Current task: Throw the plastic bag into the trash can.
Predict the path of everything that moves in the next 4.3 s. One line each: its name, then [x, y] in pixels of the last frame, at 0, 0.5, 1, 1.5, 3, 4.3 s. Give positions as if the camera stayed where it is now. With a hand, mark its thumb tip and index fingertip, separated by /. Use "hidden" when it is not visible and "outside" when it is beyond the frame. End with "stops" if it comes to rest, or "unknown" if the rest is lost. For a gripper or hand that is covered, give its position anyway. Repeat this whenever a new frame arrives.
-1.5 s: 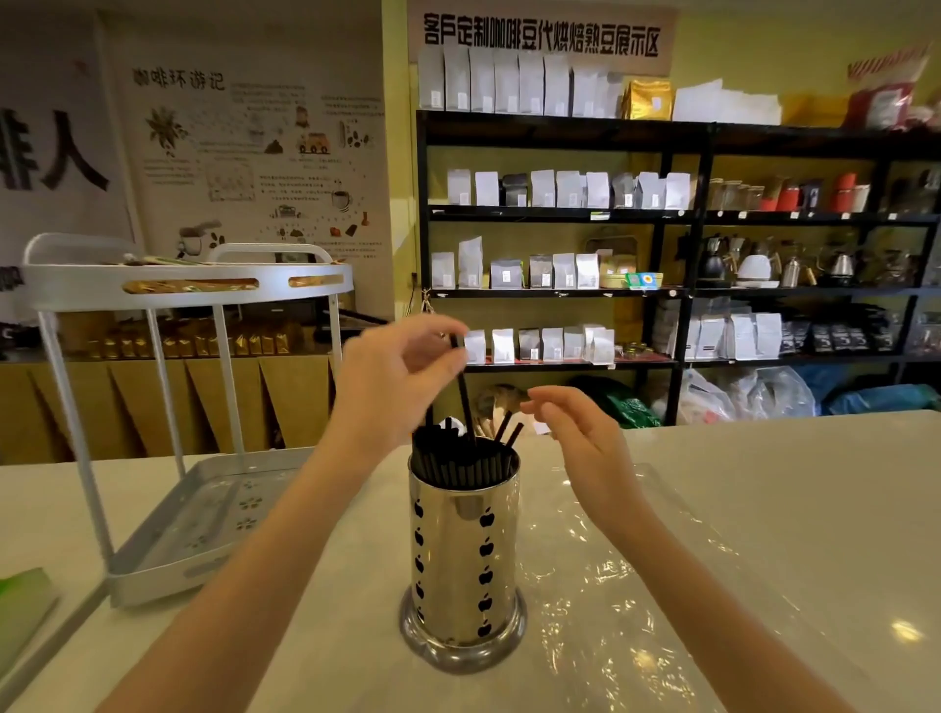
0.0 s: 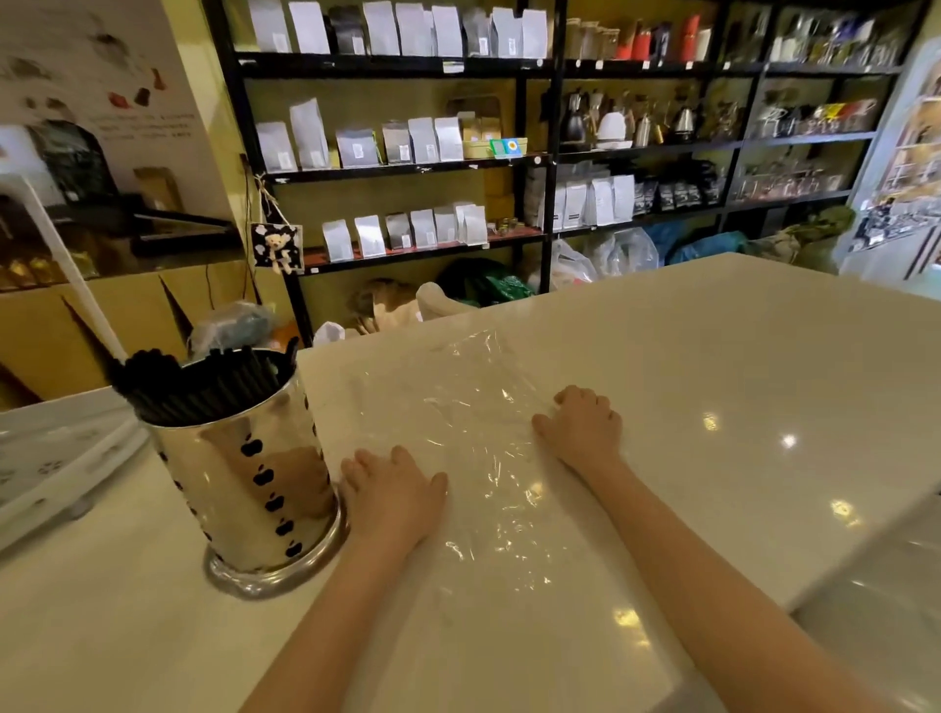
clear plastic bag: [482, 470] [502, 469] [566, 435] [587, 348] [660, 596] outside
left hand: [437, 472]/[397, 458] [415, 426]/[407, 407] [442, 333]/[438, 318] [492, 301]/[391, 225] [525, 522]/[515, 505] outside
right hand: [542, 414]/[559, 401] [594, 398]/[583, 372] [700, 324]/[696, 311] [666, 304]/[653, 303] [782, 503]/[771, 503] outside

